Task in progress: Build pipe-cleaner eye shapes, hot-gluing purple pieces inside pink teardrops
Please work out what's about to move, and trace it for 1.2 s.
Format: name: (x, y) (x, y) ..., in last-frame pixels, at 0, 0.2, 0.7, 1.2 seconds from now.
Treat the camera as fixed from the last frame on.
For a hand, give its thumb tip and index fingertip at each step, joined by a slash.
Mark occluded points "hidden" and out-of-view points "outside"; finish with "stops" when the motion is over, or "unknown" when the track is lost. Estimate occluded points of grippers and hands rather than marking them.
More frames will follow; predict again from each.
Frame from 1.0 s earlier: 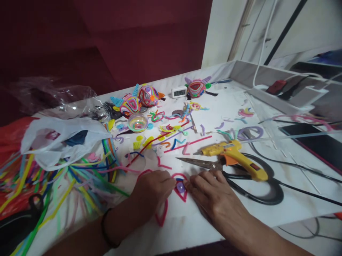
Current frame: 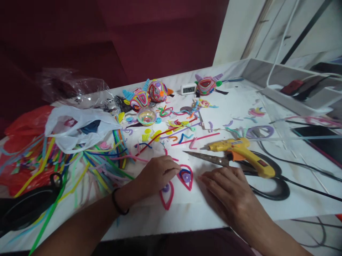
left hand: (178, 169)/(182, 173) (175, 167)/(180, 169) (172, 155)/(171, 161) (175, 140)/(179, 144)
right hand: (205, 186)/(199, 183) (208, 188)/(204, 189) (210, 196)/(211, 206) (227, 190)/(225, 201)

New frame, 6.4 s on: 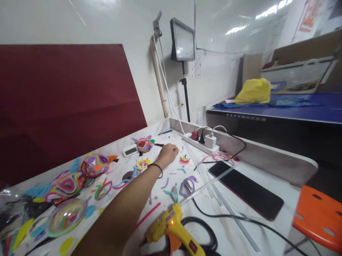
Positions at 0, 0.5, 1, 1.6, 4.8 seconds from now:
left hand: (180, 151)/(178, 147) (182, 147)/(179, 145) (144, 219)/(149, 223) outside unknown

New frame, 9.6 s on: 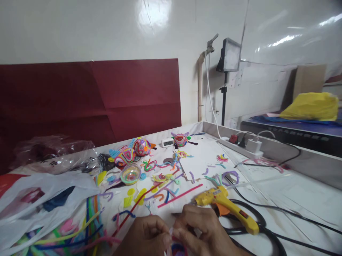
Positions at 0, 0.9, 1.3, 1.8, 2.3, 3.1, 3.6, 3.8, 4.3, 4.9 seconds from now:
short pale pink pipe cleaner piece: (170, 232) (173, 238) (172, 234) (175, 242) (171, 227) (174, 229) (176, 235) (177, 237) stops
left hand: (175, 236)/(168, 245) (176, 239)/(169, 247) (173, 233)/(168, 245) (177, 242)/(171, 251) (174, 226)/(171, 241) (175, 236)/(174, 246) (175, 244)/(175, 249) (173, 242)/(174, 251) (172, 245)/(176, 248) (169, 245)/(175, 244)
right hand: (174, 231)/(175, 241) (178, 237)/(176, 249) (177, 235)/(171, 241) (172, 253)/(178, 252) (176, 228)/(176, 232) (175, 230)/(177, 226) (178, 238)/(181, 242) (181, 239)/(182, 245) (179, 239)/(181, 248) (181, 240)/(180, 247)

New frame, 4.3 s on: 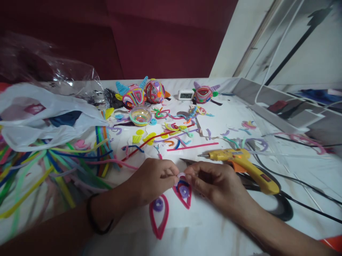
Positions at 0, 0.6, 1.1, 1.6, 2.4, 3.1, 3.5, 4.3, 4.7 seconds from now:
yellow hot glue gun: (243, 162) (243, 162) (243, 162) (243, 162) (243, 162) (239, 161) (255, 157) (251, 184) (250, 183)
short pale pink pipe cleaner piece: (180, 175) (179, 174) (179, 175) (179, 176) (181, 172) (180, 165) (178, 164) (179, 166) (181, 166)
left hand: (177, 179)/(179, 181) (173, 178)/(179, 178) (170, 177)/(178, 179) (168, 182)/(178, 178) (178, 171)/(178, 177) (177, 167)/(173, 167) (178, 168)/(173, 167) (181, 165)/(175, 166) (186, 168)/(175, 167)
right hand: (186, 177)/(186, 183) (187, 177)/(184, 182) (187, 177)/(182, 181) (188, 177)/(182, 182) (191, 171)/(186, 173) (243, 168)/(247, 176) (260, 173)/(257, 176) (245, 202)/(238, 183) (243, 203)/(234, 186)

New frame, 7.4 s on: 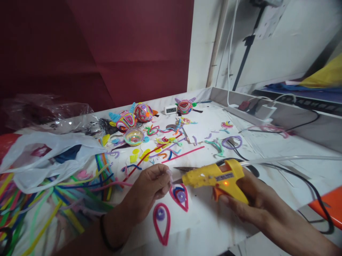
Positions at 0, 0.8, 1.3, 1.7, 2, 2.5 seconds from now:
yellow hot glue gun: (221, 178) (220, 179) (222, 179) (227, 176) (228, 168) (219, 164)
right hand: (220, 193)/(212, 173) (220, 196)/(212, 176) (223, 193)/(215, 175) (224, 192)/(220, 181) (229, 183)/(227, 179) (223, 171)/(227, 173)

